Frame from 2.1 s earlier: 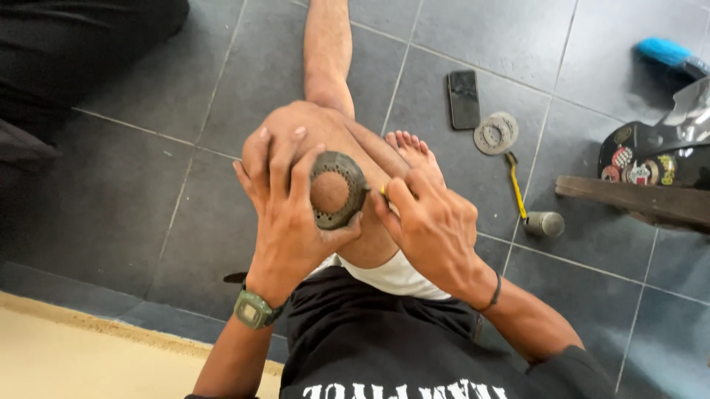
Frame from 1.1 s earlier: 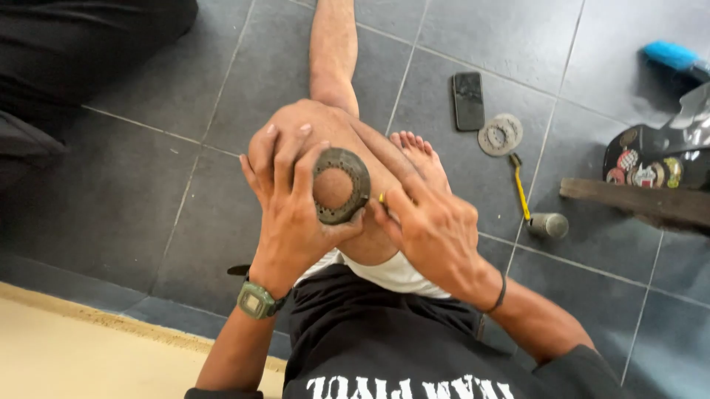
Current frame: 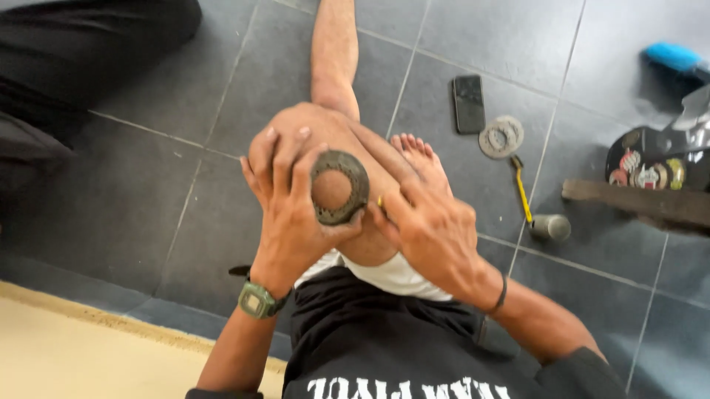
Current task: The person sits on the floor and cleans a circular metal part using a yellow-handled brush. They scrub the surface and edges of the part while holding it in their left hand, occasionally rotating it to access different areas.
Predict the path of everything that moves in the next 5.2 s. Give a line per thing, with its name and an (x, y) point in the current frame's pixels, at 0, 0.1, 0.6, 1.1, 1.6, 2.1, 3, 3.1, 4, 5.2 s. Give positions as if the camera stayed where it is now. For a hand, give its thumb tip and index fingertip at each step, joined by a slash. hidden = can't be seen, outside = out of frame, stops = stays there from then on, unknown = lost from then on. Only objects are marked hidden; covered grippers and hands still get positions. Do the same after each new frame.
dark toothed metal ring plate: (334, 187) (334, 189) (337, 194) (333, 189) (334, 194) (334, 185) (324, 208) (316, 199) (322, 178) (319, 182)
yellow and black utility knife: (384, 204) (386, 197) (388, 201) (382, 196) (381, 212) (381, 203) (389, 182) (378, 170) (363, 167) (357, 159)
left hand: (365, 211)/(321, 150) (364, 209)/(320, 150) (358, 219)/(323, 149) (348, 232)/(324, 149) (351, 230)/(321, 146) (352, 229)/(322, 146) (261, 185)/(325, 175) (263, 166)/(333, 150) (283, 176)/(338, 119) (272, 184)/(331, 129)
right hand: (375, 195)/(396, 209) (376, 192)/(398, 205) (377, 195)/(400, 202) (371, 197)/(395, 205) (369, 202)/(391, 203) (369, 206)/(394, 213) (355, 196)/(351, 174) (348, 179)/(345, 152) (334, 154)/(356, 161) (324, 156)/(347, 163)

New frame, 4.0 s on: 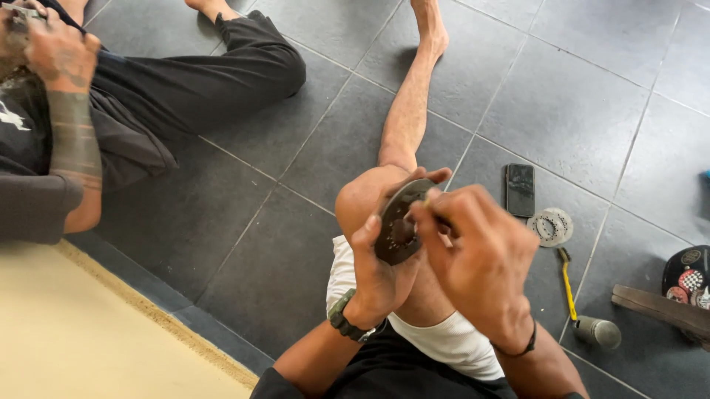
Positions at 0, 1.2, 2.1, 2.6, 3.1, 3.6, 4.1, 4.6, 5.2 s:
dark toothed metal ring plate: (403, 222) (399, 225) (391, 235) (390, 230) (395, 233) (393, 237) (388, 235) stops
yellow and black utility knife: (439, 219) (436, 212) (415, 230) (413, 235) (425, 220) (421, 233) (411, 237) (418, 232) (409, 239)
left hand: (374, 214)/(424, 179) (362, 218)/(416, 185) (362, 226)/(404, 191) (362, 224)/(414, 187) (366, 224)/(417, 190) (364, 228)/(415, 191) (361, 225)/(417, 189) stops
right hand: (418, 205)/(434, 214) (410, 205)/(427, 214) (395, 216)/(418, 227) (395, 224)/(416, 230) (398, 221)/(421, 231) (400, 216)/(423, 227) (391, 225)/(416, 238) (389, 229)/(414, 239) (388, 228)/(411, 233)

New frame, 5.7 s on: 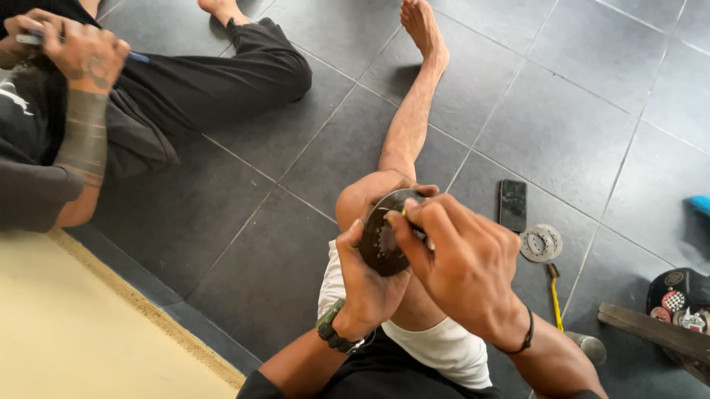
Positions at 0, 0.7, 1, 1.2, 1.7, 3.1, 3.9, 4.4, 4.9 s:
dark toothed metal ring plate: (392, 232) (386, 235) (376, 235) (369, 231) (357, 229) (371, 233) (375, 232) (386, 234) (393, 240)
yellow and black utility knife: (415, 225) (405, 235) (392, 234) (379, 235) (374, 234) (390, 224) (387, 236) (414, 223) (424, 228)
left hand: (359, 219)/(407, 200) (357, 221)/(412, 193) (345, 228)/(391, 217) (337, 227)/(380, 210) (327, 224)/(359, 199) (338, 223)/(380, 204) (346, 225)/(387, 209) (357, 226)/(393, 207) (364, 228)/(401, 210)
right hand: (391, 219)/(416, 231) (384, 219)/(407, 231) (375, 220)/(401, 236) (362, 221)/(387, 237) (352, 220)/(380, 233) (367, 213)/(393, 227) (372, 223)/(395, 235) (391, 217)/(410, 224) (400, 213)/(421, 229)

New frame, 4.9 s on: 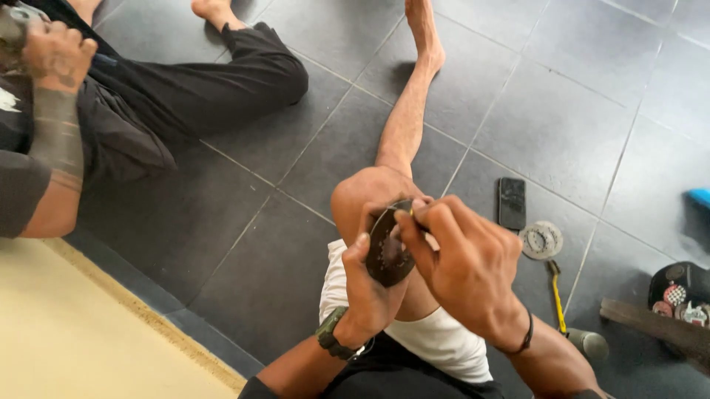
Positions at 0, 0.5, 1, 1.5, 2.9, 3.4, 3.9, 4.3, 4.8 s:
dark toothed metal ring plate: (394, 242) (396, 244) (401, 239) (401, 240) (403, 239) (385, 237) (377, 239) (373, 236) (385, 244)
yellow and black utility knife: (424, 228) (420, 239) (414, 246) (416, 249) (419, 246) (403, 232) (399, 226) (385, 232) (406, 229)
left hand: (364, 230)/(401, 211) (366, 231)/(401, 212) (371, 230)/(413, 209) (371, 232)/(412, 216) (375, 231)/(414, 210) (353, 226)/(383, 210) (344, 221)/(374, 204) (347, 218)/(377, 209) (360, 217)/(390, 211)
right hand: (400, 215)/(421, 230) (401, 221)/(421, 230) (401, 227)/(424, 245) (399, 230)/(420, 241) (401, 232)/(420, 238) (382, 235)/(403, 244) (370, 222)/(402, 235) (366, 235)/(390, 237) (379, 228)/(409, 240)

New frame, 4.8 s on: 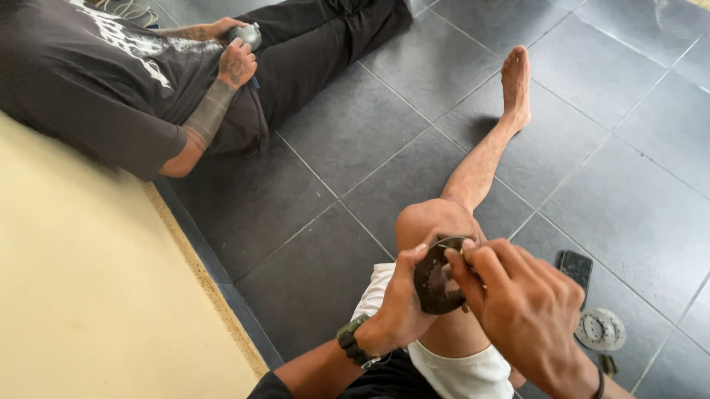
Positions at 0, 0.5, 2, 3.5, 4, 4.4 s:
dark toothed metal ring plate: (444, 275) (450, 274) (469, 294) (473, 269) (494, 293) (506, 298)
yellow and black utility knife: (472, 265) (462, 274) (505, 289) (543, 294) (519, 310) (533, 305)
left hand: (426, 244)/(456, 246) (431, 245)/(467, 248) (455, 259)/(503, 271) (444, 242)/(494, 237) (476, 267)/(519, 269) (491, 275)/(531, 279)
right hand: (446, 256)/(472, 276) (455, 266)/(475, 284) (490, 273)/(509, 287) (539, 279)/(537, 279) (499, 292)/(518, 301) (515, 289)/(534, 300)

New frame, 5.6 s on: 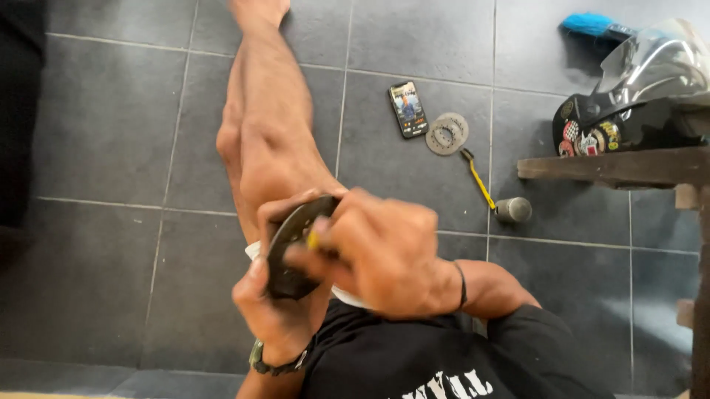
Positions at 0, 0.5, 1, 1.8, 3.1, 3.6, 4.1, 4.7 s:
dark toothed metal ring plate: (301, 246) (291, 197) (296, 135) (280, 149) (282, 180) (283, 183) (282, 185) (279, 189)
yellow and black utility knife: (323, 244) (309, 201) (314, 100) (289, 156) (293, 183) (294, 183) (294, 160) (284, 191)
left hand: (259, 262)/(311, 204) (251, 204)/(297, 160) (259, 128)/(297, 100) (247, 138)/(277, 111) (249, 173)/(287, 137) (249, 174)/(291, 139) (248, 175)/(286, 144) (244, 182)/(291, 151)
right hand: (293, 254)/(332, 236) (288, 199)/(315, 188) (286, 119)/(310, 113) (269, 150)/(292, 145) (277, 171)/(304, 168) (270, 193)/(310, 177) (268, 186)/(305, 174) (260, 208)/(301, 189)

